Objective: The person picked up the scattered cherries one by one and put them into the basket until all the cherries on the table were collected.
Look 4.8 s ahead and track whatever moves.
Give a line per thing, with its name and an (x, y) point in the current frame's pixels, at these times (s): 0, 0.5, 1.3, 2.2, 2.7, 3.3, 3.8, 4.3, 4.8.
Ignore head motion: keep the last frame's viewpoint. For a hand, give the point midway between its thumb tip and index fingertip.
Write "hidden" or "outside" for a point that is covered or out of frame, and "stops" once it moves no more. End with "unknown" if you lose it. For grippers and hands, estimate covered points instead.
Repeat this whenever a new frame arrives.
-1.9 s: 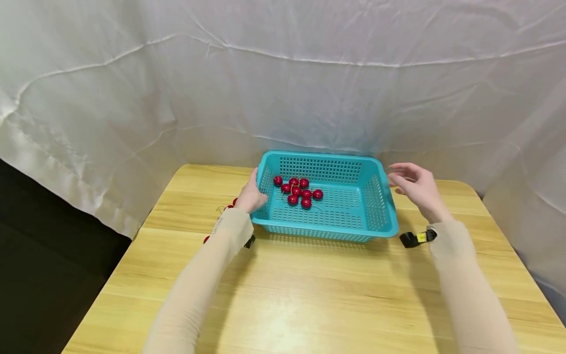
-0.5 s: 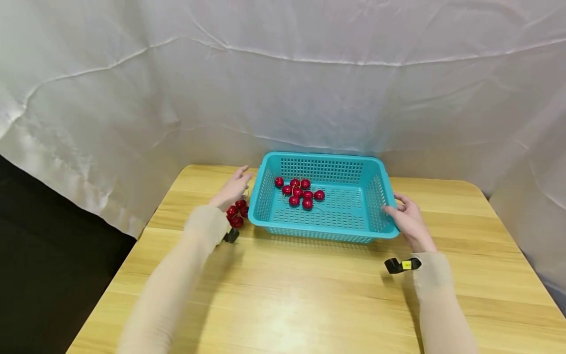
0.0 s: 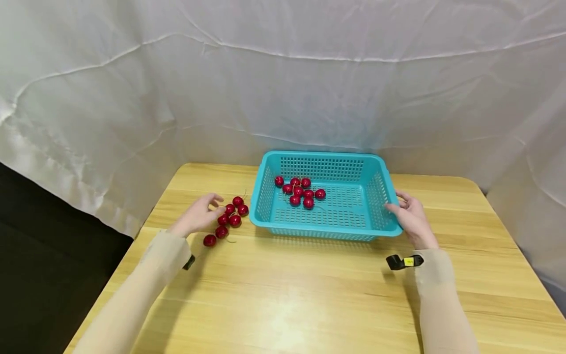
left hand: (226, 205) (216, 238) (218, 241) (214, 243) (209, 241) (208, 236) (211, 210) (251, 174) (291, 172)

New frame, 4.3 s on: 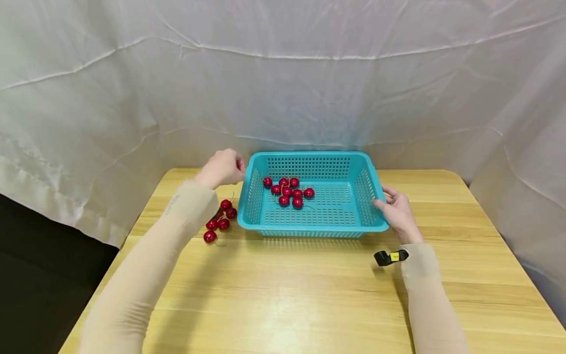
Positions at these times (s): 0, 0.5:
left hand: (239, 176) (279, 172)

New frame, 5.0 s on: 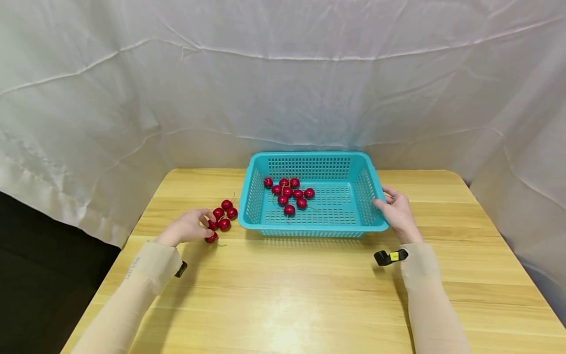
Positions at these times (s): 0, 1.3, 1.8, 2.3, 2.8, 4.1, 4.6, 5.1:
left hand: (216, 229) (216, 238) (216, 240) (216, 242) (215, 243) (212, 240) (207, 230) (213, 203)

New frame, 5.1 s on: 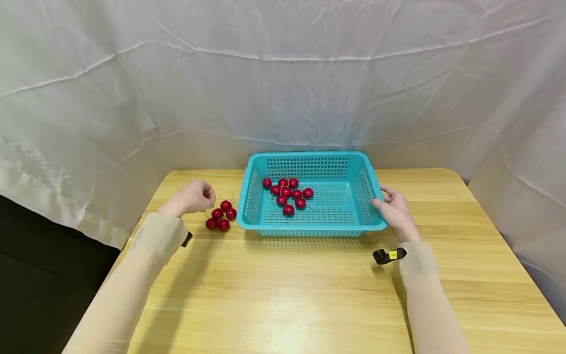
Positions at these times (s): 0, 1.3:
left hand: (212, 204) (291, 173)

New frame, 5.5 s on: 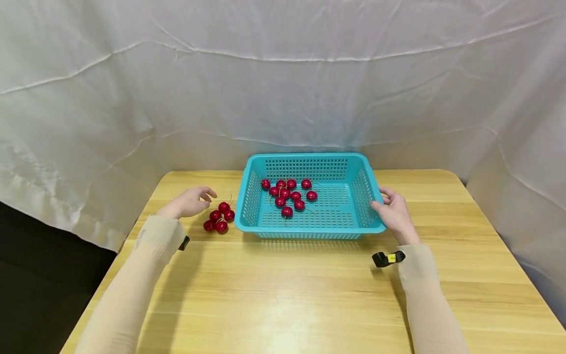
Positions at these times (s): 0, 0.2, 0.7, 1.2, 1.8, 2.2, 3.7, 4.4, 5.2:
red cherry: (209, 225) (209, 225) (209, 225) (209, 225) (210, 222) (208, 220) hidden (190, 212) (207, 180)
left hand: (215, 201) (213, 209) (212, 218) (215, 221) (217, 221) (215, 221) (210, 218) (199, 220) (214, 188)

